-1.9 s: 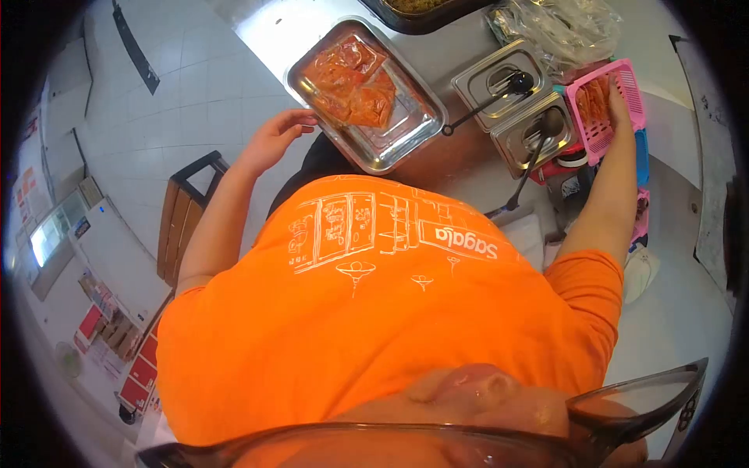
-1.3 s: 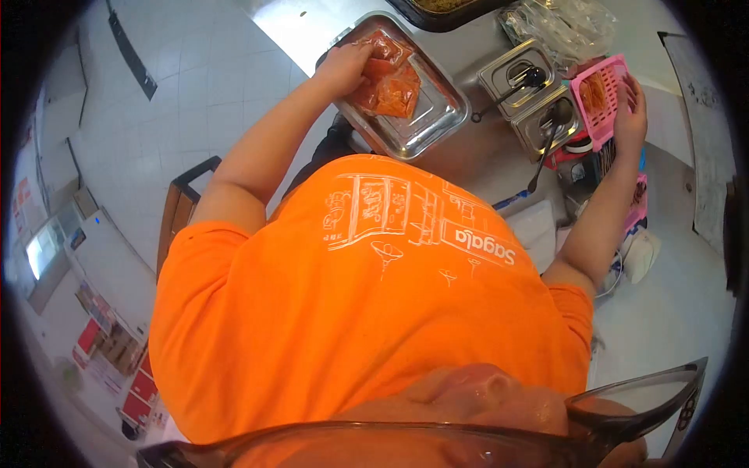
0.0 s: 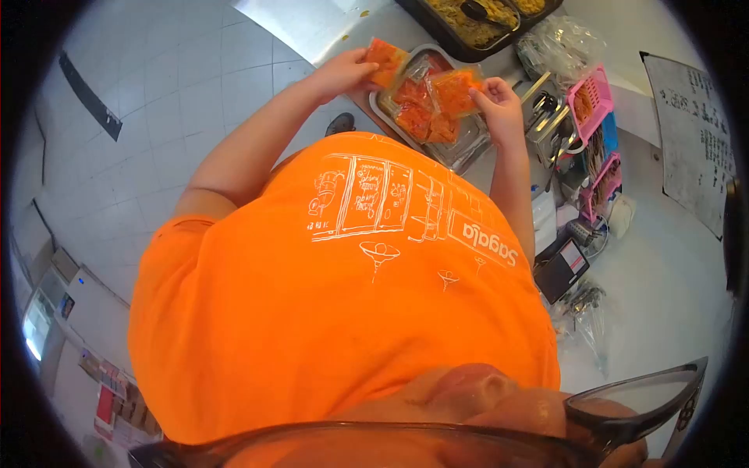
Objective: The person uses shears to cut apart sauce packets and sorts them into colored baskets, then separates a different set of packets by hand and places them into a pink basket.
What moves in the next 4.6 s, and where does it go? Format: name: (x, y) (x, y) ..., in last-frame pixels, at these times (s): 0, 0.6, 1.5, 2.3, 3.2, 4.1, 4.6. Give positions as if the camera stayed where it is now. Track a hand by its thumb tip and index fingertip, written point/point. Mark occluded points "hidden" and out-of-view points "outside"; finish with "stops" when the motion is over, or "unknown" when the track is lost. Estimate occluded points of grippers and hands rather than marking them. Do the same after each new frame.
stack of orange sauce packets: (421, 80) (452, 117) (429, 128) (440, 145) (439, 132) (452, 133) (439, 139)
left hand: (378, 66)/(385, 61) (446, 92)/(451, 110) (415, 90)/(422, 66) (451, 124)/(454, 124) (448, 107)/(439, 98) (458, 121)/(463, 120) (408, 118)/(411, 106)
right hand: (471, 89)/(479, 89) (479, 119)/(484, 117) (465, 179)/(468, 171) (454, 152)/(458, 147) (473, 157)/(477, 151) (477, 137)/(474, 127) (472, 169)/(481, 153)

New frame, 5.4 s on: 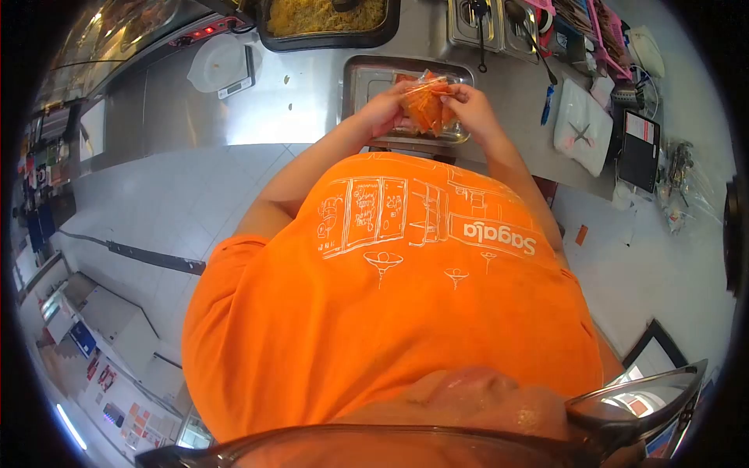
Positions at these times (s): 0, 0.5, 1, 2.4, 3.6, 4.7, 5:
stack of orange sauce packets: (426, 105) (428, 113) (441, 120) (539, 25) outside stops
left hand: (414, 84)/(426, 84) (409, 88)/(429, 94) (421, 95)/(437, 100) (446, 46)/(447, 37) (386, 142)/(384, 136) (382, 145)/(381, 139) (377, 156)/(375, 152)
right hand: (441, 97)/(438, 92) (440, 99)/(444, 98) (453, 112)/(448, 111) (560, 21)/(554, 12) outside outside outside

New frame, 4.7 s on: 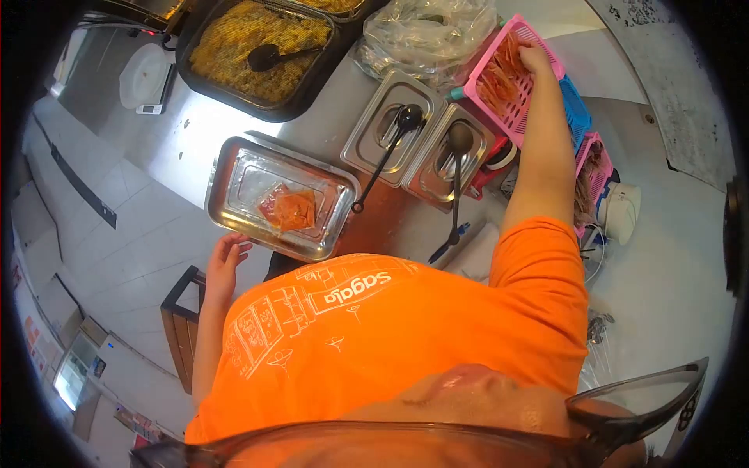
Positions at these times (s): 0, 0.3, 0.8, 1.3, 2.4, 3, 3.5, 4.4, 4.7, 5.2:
orange sauce packet: (284, 208) (284, 208) (284, 208) (284, 208) (284, 208) (289, 208) (291, 212) (285, 232) (276, 222) (283, 227)
pair of orange sauce packets: (296, 211) (296, 211) (296, 211) (296, 211) (296, 211) (299, 205) (300, 205) (311, 184) (321, 179) (321, 194)
left hand: (235, 245)/(240, 236) (231, 251)/(234, 243) (232, 254)/(236, 245) (236, 252)/(241, 243) (236, 248)/(241, 240) (285, 213)/(265, 193) (284, 220)/(277, 211) (273, 238)/(277, 232) (262, 232)/(265, 225) (278, 234)/(279, 226)
right hand: (516, 45)/(513, 42) (521, 43)/(522, 42) (521, 40)/(517, 43) (511, 51)/(520, 37) (511, 57)/(507, 39) (502, 39)/(515, 37) (522, 100)/(517, 84) (302, 206)/(299, 197) (317, 199)/(312, 194) (302, 220)/(299, 210)

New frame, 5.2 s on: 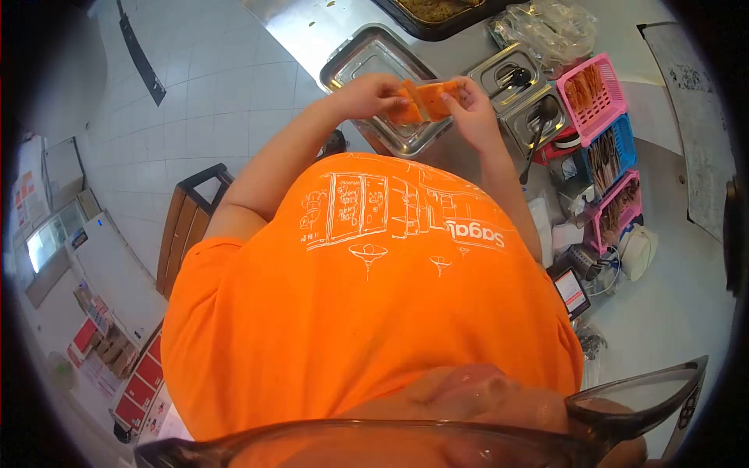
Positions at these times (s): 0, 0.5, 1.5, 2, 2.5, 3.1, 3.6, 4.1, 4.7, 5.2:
orange sauce packet: (404, 104) (404, 104) (410, 65) (465, 125) (610, 118) (595, 75) (592, 76) hidden hidden hidden
pair of orange sauce packets: (439, 99) (450, 96) (486, 161) (478, 168) (472, 174) (472, 174) (472, 174) (472, 174) (476, 179) (488, 187)
left hand: (403, 102)/(402, 101) (394, 92)/(400, 95) (397, 70)/(408, 52) (449, 131)/(468, 104) (368, 116)/(377, 94) (364, 121)/(370, 99) (366, 116)/(371, 93) (437, 135)/(444, 135) (476, 181)/(482, 173) (486, 177)/(486, 170)
right hand: (443, 92)/(443, 85) (459, 84)/(457, 78) (499, 172)/(498, 156) (473, 142)/(483, 121) (613, 120)/(617, 121) (597, 82)/(597, 75) (593, 78)/(594, 68) (516, 217)/(510, 212) (498, 191)/(492, 183) (509, 205)/(508, 191)

